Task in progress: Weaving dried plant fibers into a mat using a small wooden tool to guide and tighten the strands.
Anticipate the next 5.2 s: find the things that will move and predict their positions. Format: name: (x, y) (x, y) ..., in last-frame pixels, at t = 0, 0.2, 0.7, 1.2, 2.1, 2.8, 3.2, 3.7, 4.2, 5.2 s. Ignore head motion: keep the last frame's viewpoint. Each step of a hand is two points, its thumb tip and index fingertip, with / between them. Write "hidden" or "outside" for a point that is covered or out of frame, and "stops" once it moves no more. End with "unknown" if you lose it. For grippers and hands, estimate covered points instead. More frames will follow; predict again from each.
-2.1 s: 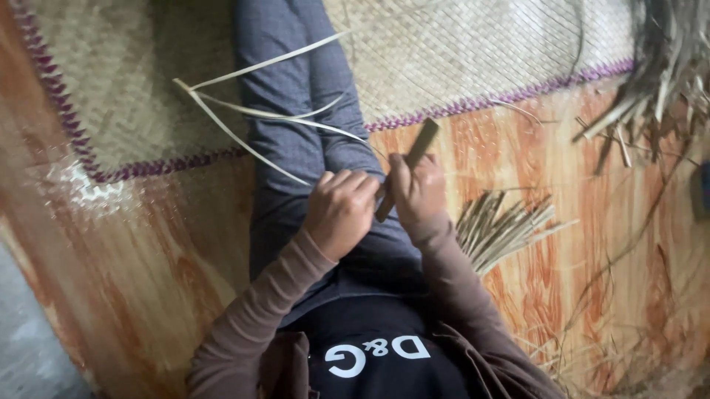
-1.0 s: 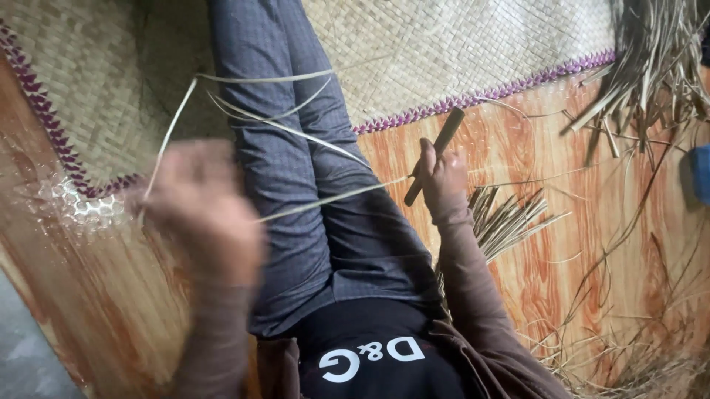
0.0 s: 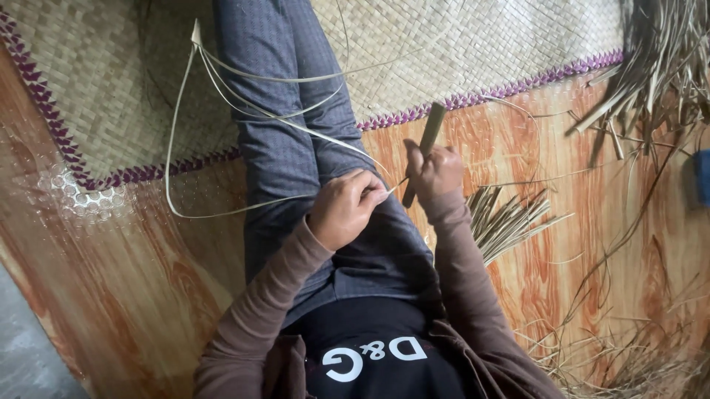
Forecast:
small flat wooden tool: (424, 153) (428, 145) (475, 148) (413, 181) (426, 146) (430, 149) (379, 173) (397, 155) (424, 148) (384, 160)
left hand: (385, 194)/(379, 196) (374, 199)/(369, 203) (357, 193)/(350, 195) (378, 184)/(371, 185) (376, 201)/(367, 206) (359, 187)/(356, 194) (360, 192)/(362, 196) (354, 203)/(349, 213) (292, 224)/(290, 233) (363, 193)/(356, 202)
right hand: (408, 143)/(412, 170) (411, 134)/(418, 164) (464, 127)/(449, 127) (386, 180)/(380, 172) (407, 134)/(419, 151) (439, 130)/(405, 149) (363, 164)/(368, 172) (383, 148)/(393, 167) (413, 138)/(419, 152) (370, 150)/(382, 169)

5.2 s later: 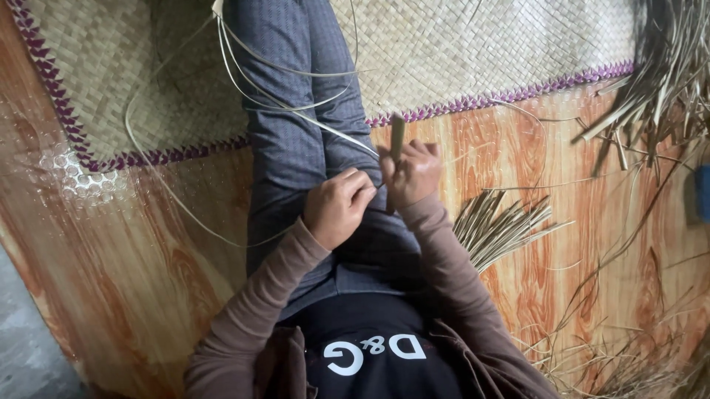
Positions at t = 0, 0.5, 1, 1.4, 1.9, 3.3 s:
small flat wooden tool: (395, 158) (428, 143) (409, 148) (384, 153) (415, 143) (455, 120)
dried leaf split into long strands: (277, 106) (282, 109) (280, 107) (279, 107) (283, 106) (314, 97)
left hand: (373, 190)/(366, 199) (337, 215)/(329, 226) (345, 191)/(354, 160) (370, 185)/(364, 185) (377, 189)/(371, 192) (458, 382)/(531, 376)
right hand: (382, 147)/(392, 167) (416, 131)/(425, 153) (397, 143)/(403, 158) (364, 149)/(382, 168) (404, 133)/(407, 147) (434, 123)/(424, 124)

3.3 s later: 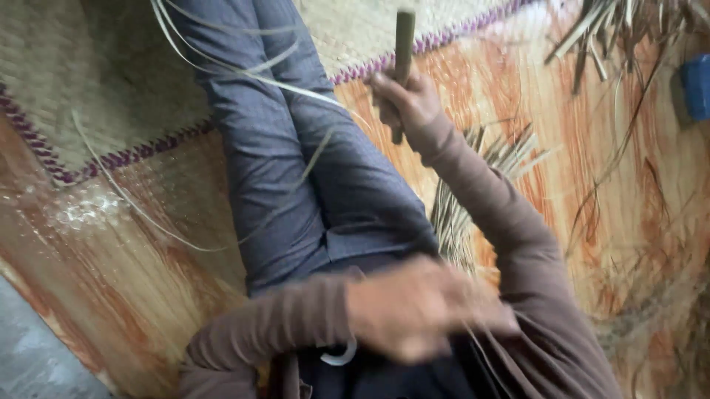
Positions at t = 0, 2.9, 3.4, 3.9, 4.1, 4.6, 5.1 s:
small flat wooden tool: (402, 72) (420, 85) (399, 89) (363, 49) (384, 29) (543, 78) hidden
dried leaf split into long strands: (244, 75) (214, 44) (225, 53) (214, 71) (210, 78) (216, 75) (221, 66)
right hand: (380, 80)/(370, 83) (407, 110)/(405, 112) (372, 102)/(380, 112) (346, 68)/(346, 70) (364, 54)/(352, 54) (535, 48)/(531, 51) unknown

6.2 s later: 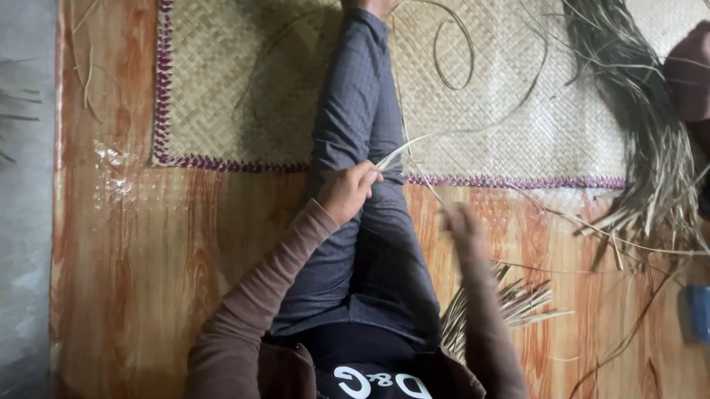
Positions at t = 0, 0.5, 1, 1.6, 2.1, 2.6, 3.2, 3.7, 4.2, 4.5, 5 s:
small flat wooden tool: hidden (398, 186) (424, 217) (425, 221) (401, 204) (408, 216) (427, 215) (424, 219) (412, 201) (409, 205) (419, 214)
dried leaf split into long strands: (405, 147) (411, 166) (411, 165) (349, 107) (348, 131) (348, 133) (349, 140) (352, 132) stops
left hand: (375, 177)/(376, 182) (386, 193)/(386, 195) (394, 187)/(393, 194) (299, 115)/(307, 102) (401, 202)/(396, 199) (399, 190)/(399, 193) (417, 195)/(412, 201) (381, 172)/(380, 178) (398, 201)/(398, 209) (398, 199)/(399, 208) (398, 191)/(397, 189)
right hand: (453, 212)/(445, 217) (397, 193)/(389, 208) (433, 210)/(418, 228) (436, 216)/(427, 235) (409, 202)/(394, 228) (419, 215)/(402, 230) (429, 214)/(418, 226) (439, 216)/(417, 236) (422, 204)/(406, 226) (415, 208)/(403, 221) (427, 217)/(413, 228)

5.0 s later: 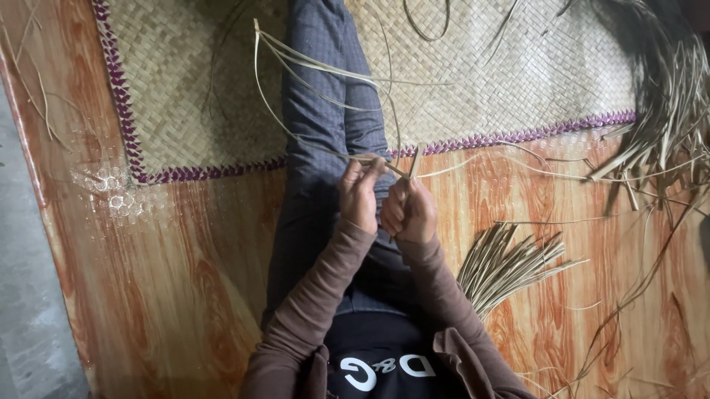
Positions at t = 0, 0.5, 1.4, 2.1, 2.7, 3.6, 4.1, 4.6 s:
small flat wooden tool: (409, 181) (420, 184) (406, 180) (410, 181) (391, 179) stops
dried leaf split into long strands: (322, 98) (321, 90) (302, 142) (303, 140) (298, 148) (288, 164) (291, 159) (289, 153)
left hand: (383, 159)/(382, 158) (342, 138)/(355, 145) (390, 166)/(389, 172) (355, 159)/(377, 162) (379, 178)/(381, 185) (386, 181)/(384, 190) (380, 176)/(381, 186) (384, 178)/(384, 179)
right hand: (418, 182)/(405, 197) (426, 183)/(413, 198) (415, 183)/(396, 202) (416, 176)/(398, 199) (390, 181)/(384, 196) (403, 177)/(391, 200) (383, 185)/(392, 173) (402, 185)/(384, 196)

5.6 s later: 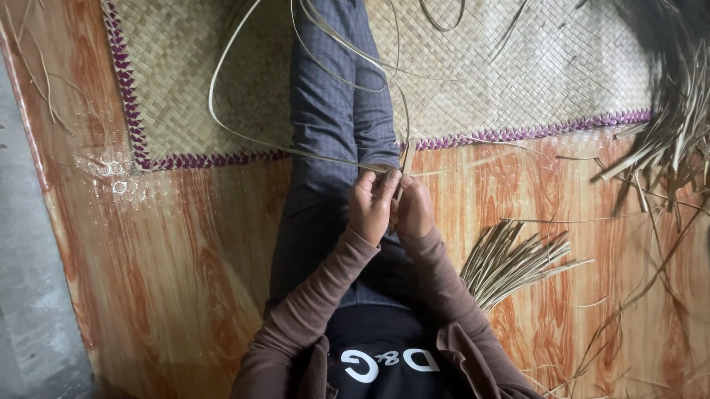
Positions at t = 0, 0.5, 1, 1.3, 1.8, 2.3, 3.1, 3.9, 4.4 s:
small flat wooden tool: (404, 175) (406, 175) (404, 171) (404, 173) (419, 184) (405, 172) (417, 193) (399, 185) (417, 197)
dried leaf split into long strands: (294, 151) (297, 152) (295, 153) (299, 152) (297, 146) (309, 152) (304, 148) (296, 170) (298, 141)
left hand: (400, 168)/(397, 180) (402, 172)/(399, 181) (394, 167)/(392, 178) (393, 168)/(393, 182) (377, 163)/(376, 164) (372, 179)/(378, 172) (337, 149)/(331, 147) (384, 178)/(383, 181) (309, 142)/(309, 142)
right hand: (409, 180)/(396, 185) (417, 172)/(399, 192) (403, 178)/(398, 189) (413, 172)/(397, 189) (428, 186)/(416, 202) (409, 178)/(398, 192) (425, 188)/(417, 209) (406, 187)/(391, 206) (427, 198)/(418, 215)

